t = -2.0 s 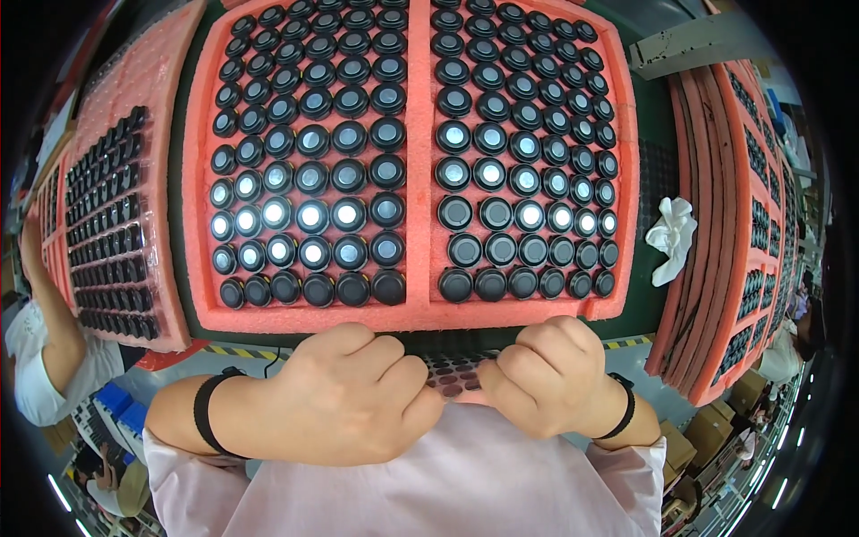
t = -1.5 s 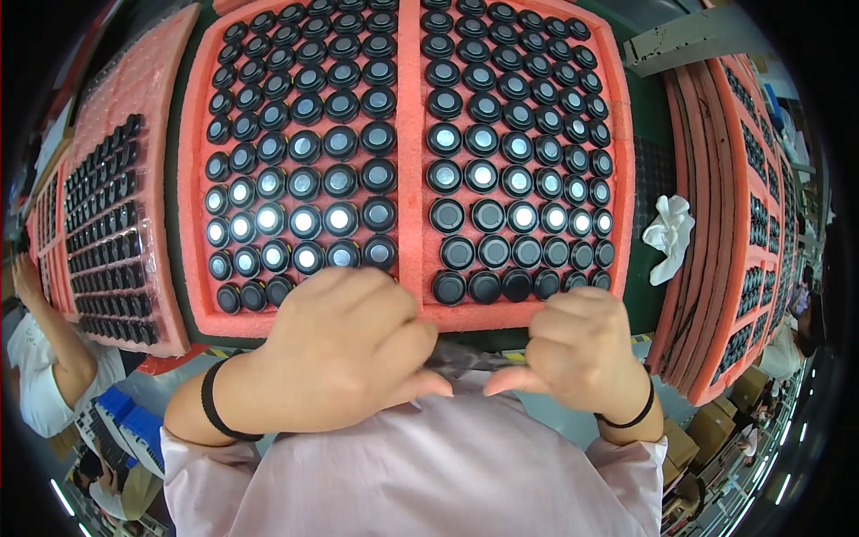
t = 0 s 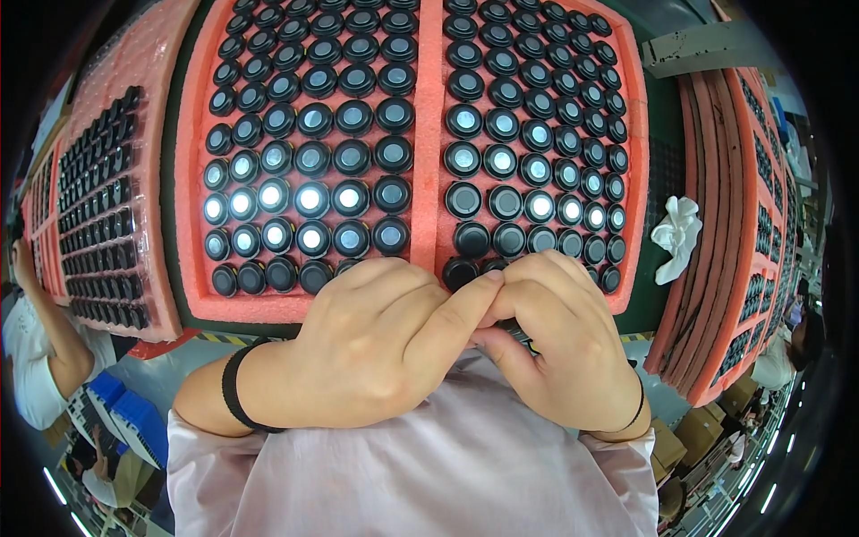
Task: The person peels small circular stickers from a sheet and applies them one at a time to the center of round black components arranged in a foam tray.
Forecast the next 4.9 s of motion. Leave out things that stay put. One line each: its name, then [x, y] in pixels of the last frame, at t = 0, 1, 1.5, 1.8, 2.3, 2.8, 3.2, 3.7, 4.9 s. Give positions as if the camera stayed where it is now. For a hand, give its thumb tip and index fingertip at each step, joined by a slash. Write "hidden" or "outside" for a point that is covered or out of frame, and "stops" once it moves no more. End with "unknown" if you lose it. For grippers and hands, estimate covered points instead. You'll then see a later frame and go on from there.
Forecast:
clear sheet of black dot stickers: hidden hidden [498, 315] [522, 315] [526, 331] [524, 329] [525, 329] [534, 315] [533, 321]
left hand: [449, 330]/[488, 269] [450, 329]/[480, 265] [438, 331]/[461, 284] [463, 310]/[471, 269] [490, 315]/[487, 277] [485, 312]/[488, 275] [486, 311]/[489, 275] [499, 324]/[502, 279] [499, 320]/[510, 281]
right hand: [478, 336]/[489, 316] [479, 328]/[487, 304] [535, 315]/[548, 296] [562, 210]/[569, 205] [545, 206]/[556, 200] [546, 210]/[556, 201] [547, 208]/[558, 198] [546, 299]/[559, 279] [539, 315]/[559, 289]

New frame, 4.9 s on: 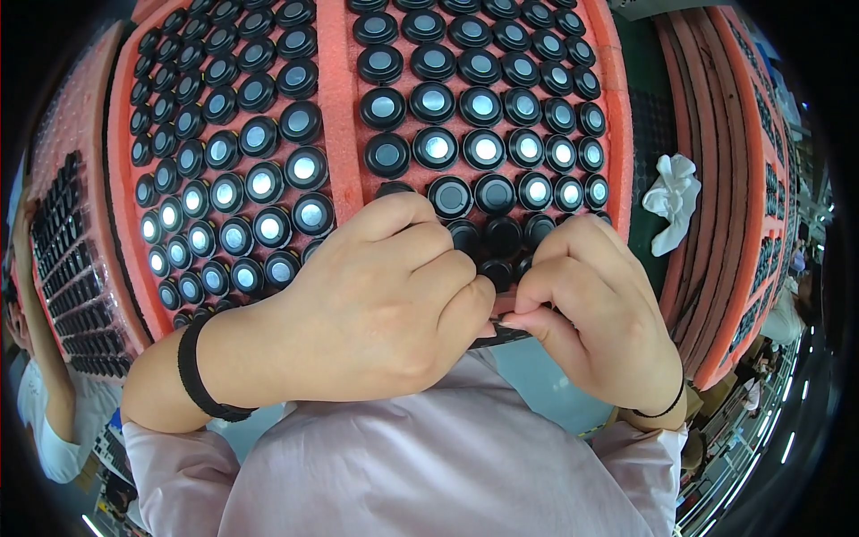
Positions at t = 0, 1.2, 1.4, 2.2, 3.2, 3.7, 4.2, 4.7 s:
clear sheet of black dot stickers: [502, 330] [537, 307] [539, 306] [538, 309] [535, 319] [535, 318] [534, 316] [566, 330]
left hand: [465, 331]/[469, 288] [465, 297]/[477, 271] [468, 298]/[477, 273] [482, 302]/[499, 269] [475, 297]/[493, 272] [473, 297]/[492, 269] [478, 307]/[496, 270] [497, 331]/[514, 287]
right hand: [510, 320]/[527, 294] [546, 193]/[556, 185] [543, 193]/[554, 186] [550, 315]/[560, 278] [544, 295]/[560, 280] unknown

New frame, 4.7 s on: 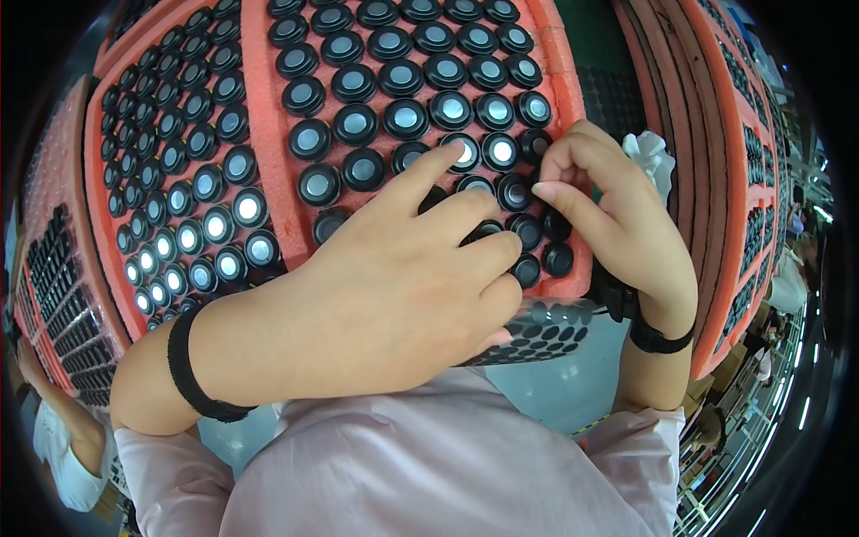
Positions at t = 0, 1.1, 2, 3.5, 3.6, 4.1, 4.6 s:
clear sheet of black dot stickers: [530, 333] hidden [521, 314] [541, 311] [546, 309] stops
small round black sticker: [534, 187] [511, 192] [547, 182] stops
right hand: [542, 193]/[552, 183] [525, 190]/[538, 178] [530, 305]/[548, 279] [556, 189]/[568, 180] stops

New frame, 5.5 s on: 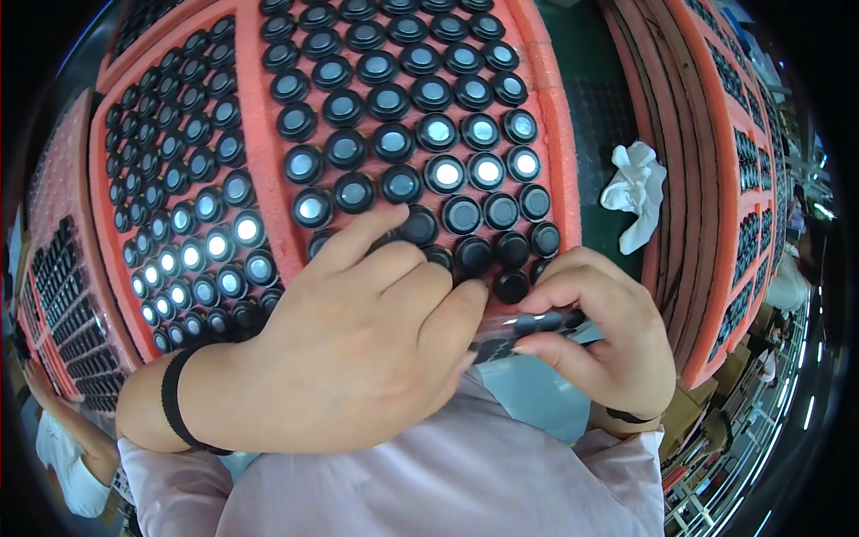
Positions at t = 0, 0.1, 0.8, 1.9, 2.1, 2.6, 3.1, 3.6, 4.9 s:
clear sheet of black dot stickers: [513, 332] [494, 339] [395, 348] [378, 327] [393, 334] [395, 329] [402, 328] [400, 327] [385, 334]
small round black sticker: hidden hidden hidden hidden [323, 226] [319, 205] stops
left hand: [439, 371]/[440, 323] [435, 381]/[438, 326] [358, 347]/[349, 309] [345, 340]/[332, 300] [343, 345]/[329, 307] [348, 341]/[334, 315] [352, 339]/[337, 315] [352, 333]/[338, 311] [352, 334]/[337, 299]
right hand: [511, 360]/[529, 310] [490, 365]/[495, 318] [402, 330]/[401, 307] [400, 317]/[403, 294] [362, 222]/[370, 206] [354, 194]/[358, 182] [358, 195]/[360, 182] [357, 194]/[356, 179] [399, 297]/[377, 275]

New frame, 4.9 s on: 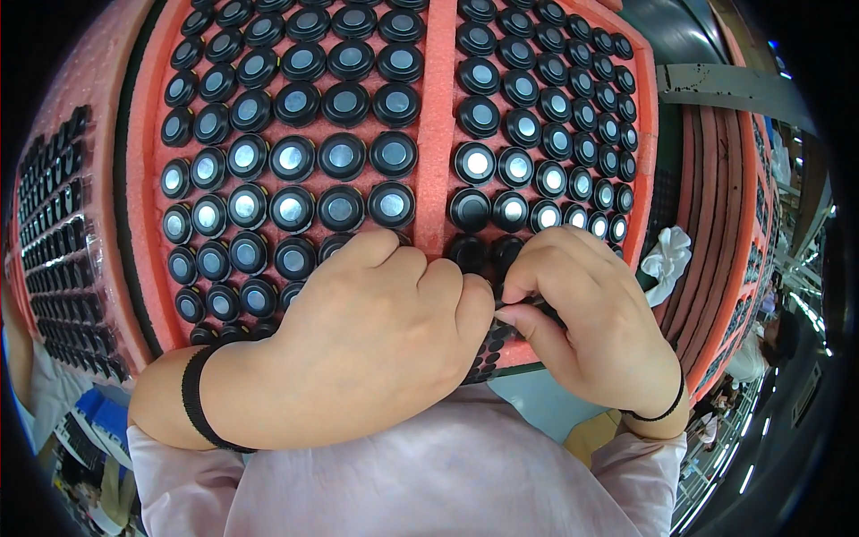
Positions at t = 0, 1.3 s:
clear sheet of black dot stickers: [494, 345] [517, 346]
left hand: [442, 337]/[441, 300] [463, 340]/[469, 300]
right hand: [510, 313]/[519, 293] [536, 234]/[548, 214]

